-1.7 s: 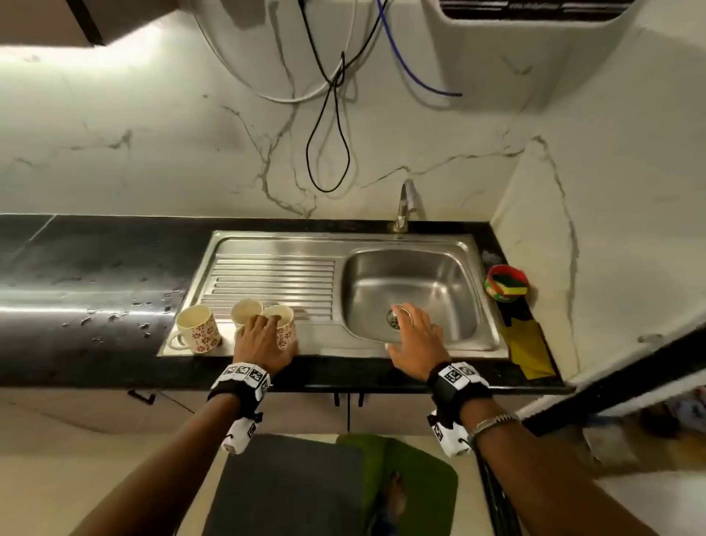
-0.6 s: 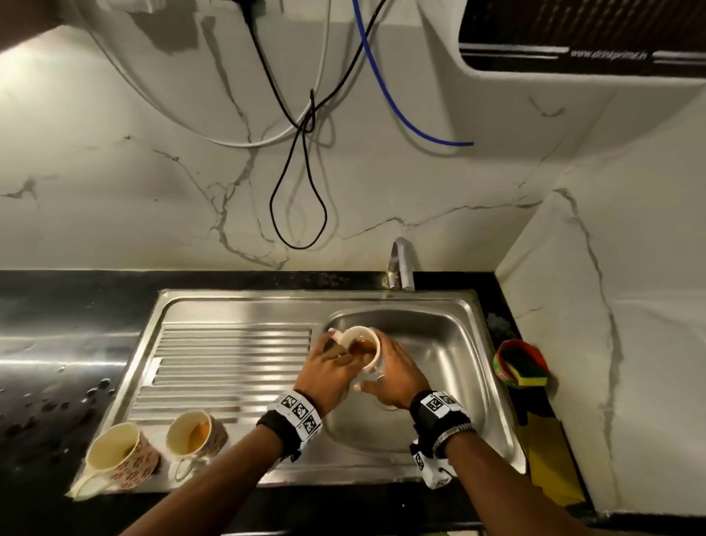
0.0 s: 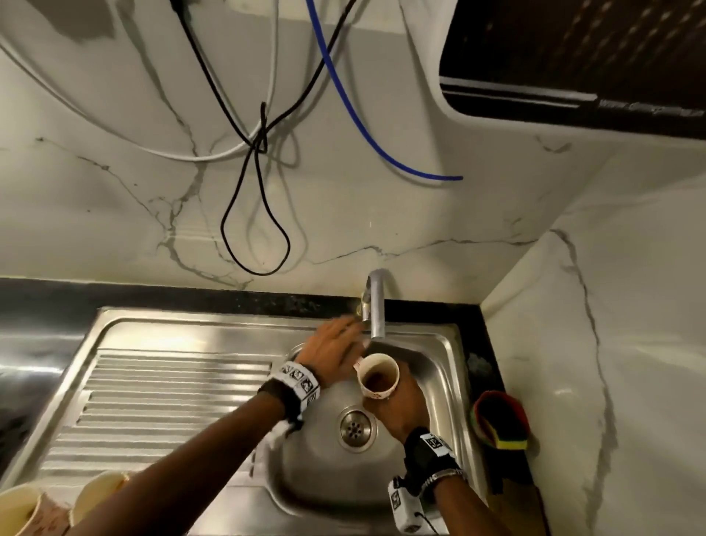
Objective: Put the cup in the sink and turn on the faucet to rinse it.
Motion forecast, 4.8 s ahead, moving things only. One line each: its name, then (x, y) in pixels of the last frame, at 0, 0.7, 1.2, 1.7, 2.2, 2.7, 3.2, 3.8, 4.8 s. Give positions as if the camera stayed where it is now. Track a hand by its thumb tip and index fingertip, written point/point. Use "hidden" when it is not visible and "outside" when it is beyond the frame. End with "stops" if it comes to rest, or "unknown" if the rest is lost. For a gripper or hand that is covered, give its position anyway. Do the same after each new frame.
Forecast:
white mug with red flowers: (378, 377) (373, 356) (364, 364) (368, 356) (361, 390) (363, 376) (359, 369) (368, 365) (366, 368)
left hand: (362, 341)/(365, 330) (360, 316)/(357, 315) stops
right hand: (366, 401)/(381, 371) (363, 374)/(373, 348) (359, 387)/(364, 357) (358, 380)/(364, 349) (358, 379)/(355, 391) (353, 401)/(366, 367) (355, 392)/(364, 355) (376, 344)/(359, 355) (354, 391)/(369, 359)

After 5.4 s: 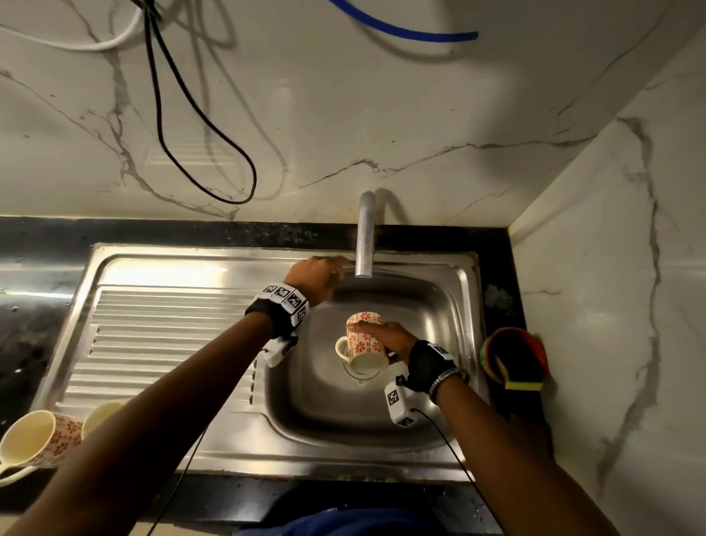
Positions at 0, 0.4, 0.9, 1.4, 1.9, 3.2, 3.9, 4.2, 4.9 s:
white mug with red flowers: (365, 341) (337, 374) (327, 393) stops
white mug with red flowers: (101, 418) (101, 418) (101, 418) (111, 428) (286, 346) (355, 291) (366, 287) (361, 313) (367, 308)
left hand: (335, 278)/(342, 271) (248, 357)/(256, 346) (177, 394)/(158, 364) (142, 441)/(124, 394) (307, 368)/(303, 315) (349, 247)/(349, 251) stops
right hand: (351, 330)/(360, 338) (326, 393)/(335, 357) (333, 426)/(321, 374) (271, 363)/(264, 321) (287, 368)/(300, 300) (344, 315)/(360, 287) (353, 319)/(365, 283) (357, 308)/(358, 303) (353, 324)/(371, 294)

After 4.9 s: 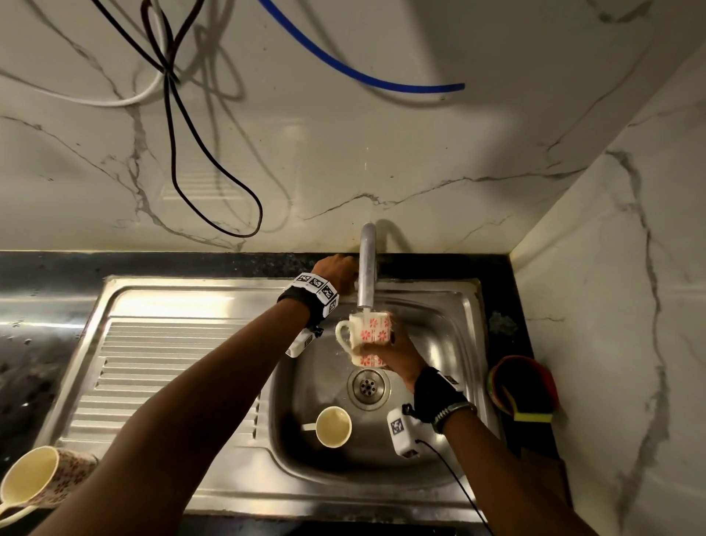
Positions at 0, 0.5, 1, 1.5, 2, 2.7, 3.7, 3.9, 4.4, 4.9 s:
white mug with red flowers: (370, 338) (366, 324) (365, 345) (390, 406) (379, 427) (383, 436) stops
white mug with red flowers: (45, 477) (45, 477) (45, 477) (45, 477) (45, 477) (45, 477) (167, 421) (265, 389) (386, 351) (372, 330)
left hand: (350, 278)/(350, 277) (350, 279)/(349, 278) (349, 282)/(349, 279) (352, 275)/(351, 280) (359, 274)/(359, 269) (205, 426)/(208, 415) (189, 440)/(171, 396) (280, 415)/(272, 364) (354, 296)/(357, 274) (349, 279)/(350, 282)
right hand: (356, 354)/(373, 323) (357, 349)/(367, 311) (354, 368)/(365, 333) (376, 416)/(389, 384) (393, 448)/(396, 432) (352, 408)/(352, 407) (220, 442)/(224, 404) (263, 437)/(270, 375) (365, 381)/(390, 345) (355, 357)/(375, 320)

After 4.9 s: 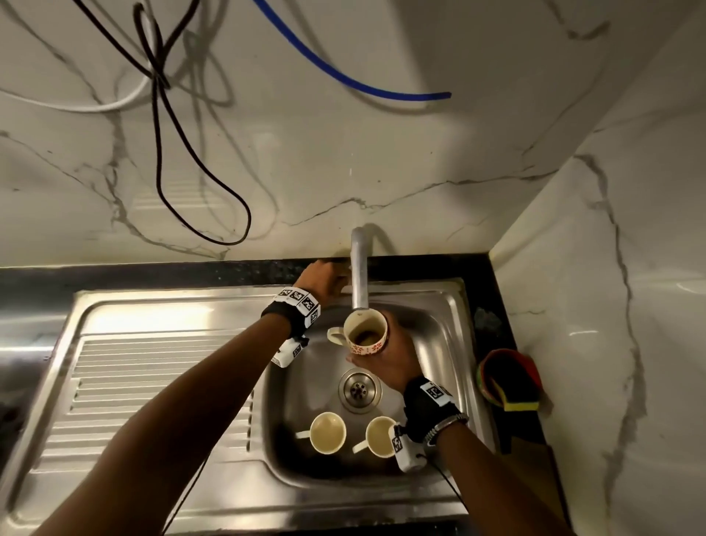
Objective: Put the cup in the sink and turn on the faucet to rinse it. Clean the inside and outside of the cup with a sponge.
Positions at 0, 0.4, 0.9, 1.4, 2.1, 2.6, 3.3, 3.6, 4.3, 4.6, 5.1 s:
white mug with red flowers: (365, 332) (363, 331) (357, 335) (362, 331) (358, 352) (359, 334) (357, 340) (371, 365) (383, 374) (373, 368) (396, 371)
left hand: (340, 283)/(341, 285) (339, 281)/(348, 282) (334, 283)/(350, 280) (336, 282)/(351, 278) (340, 279)/(350, 277) (343, 282)/(353, 281) (345, 277)/(343, 276) (338, 331)/(345, 320) (368, 383)/(367, 380) (357, 353)/(360, 371) (374, 359)/(379, 372)
right hand: (350, 360)/(368, 322) (346, 356)/(365, 318) (343, 360)/(360, 323) (343, 358)/(360, 326) (343, 366)/(351, 338) (348, 358)/(364, 322) (343, 350)/(358, 324) (371, 344)/(366, 360) (379, 401)/(385, 355) (444, 376)/(449, 356) (498, 389)/(510, 379)

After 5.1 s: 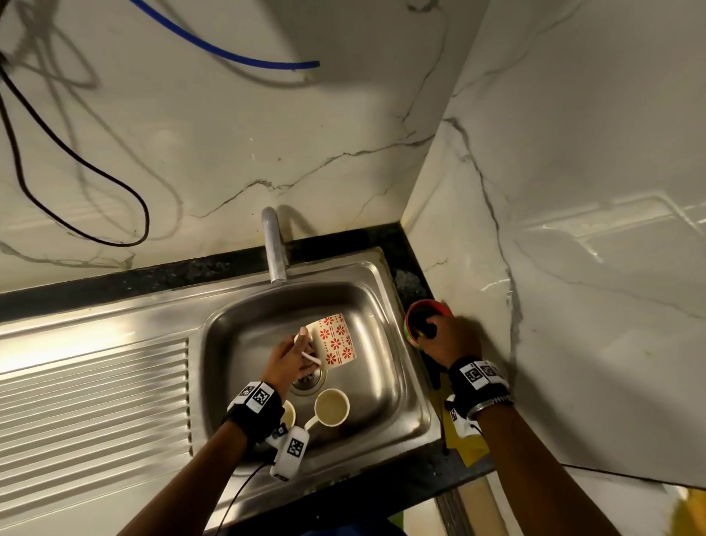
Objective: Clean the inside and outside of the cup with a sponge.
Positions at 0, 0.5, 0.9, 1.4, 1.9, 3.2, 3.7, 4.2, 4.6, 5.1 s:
white mug with red flowers: (330, 340) (319, 338) (314, 335) (281, 327) (276, 335) (244, 336) (255, 334) (277, 341) (268, 335) (258, 326)
yellow and green sponge: (426, 325) (422, 320) (340, 304) (296, 346) (281, 330) (241, 335) (270, 333) (300, 317) (282, 312) (274, 332)
left hand: (306, 332)/(314, 345) (293, 331)/(301, 343) (288, 326)/(299, 338) (256, 322)/(267, 337) (262, 319)/(270, 338) (219, 332)/(237, 343) (229, 341)/(255, 345) (260, 336)/(279, 342) (259, 313)/(282, 321) (246, 313)/(277, 314)
right hand: (420, 334)/(429, 324) (419, 327)/(428, 323) (338, 310)/(337, 282) (295, 378)/(284, 346) (287, 355)/(270, 335) (238, 358)/(236, 326) (243, 371)/(269, 308) (268, 369)/(291, 302) (252, 363)/(274, 289) (262, 348)/(262, 316)

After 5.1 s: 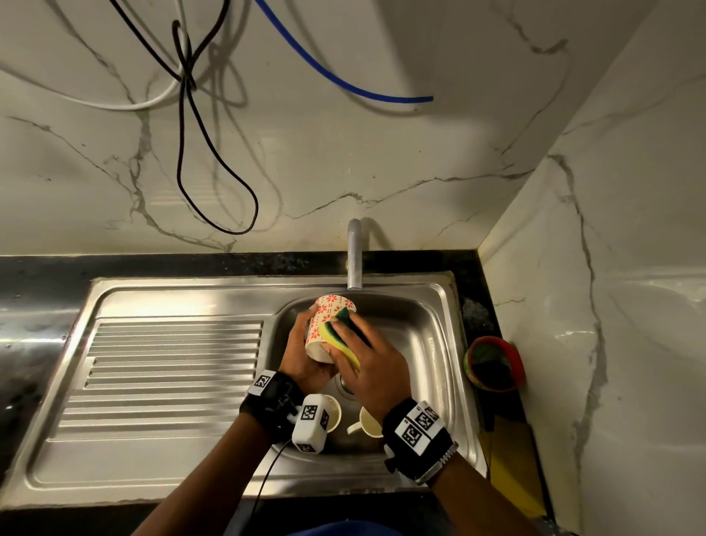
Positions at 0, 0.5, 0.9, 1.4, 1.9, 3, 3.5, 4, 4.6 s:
white mug with red flowers: (329, 326) (324, 330) (321, 332) (317, 333) (317, 332) (321, 323) (322, 325) (335, 332) (319, 346)
yellow and green sponge: (343, 335) (338, 342) (340, 332) (361, 326) (349, 343) (338, 316) (333, 328) (312, 341) (345, 338)
left hand: (321, 312)/(346, 319) (320, 311)/(343, 325) (320, 308)/(341, 320) (317, 314)/(330, 316) (313, 311)/(329, 315) (314, 301)/(340, 313) (310, 306)/(339, 315) (322, 316)/(337, 322) (339, 369)/(338, 324)
right hand: (330, 348)/(335, 318) (326, 354)/(331, 327) (339, 339)/(339, 315) (356, 329)/(356, 314) (339, 345)/(342, 328) (334, 339)/(336, 310) (339, 354)/(335, 325) (323, 364)/(317, 337) (340, 342)/(339, 325)

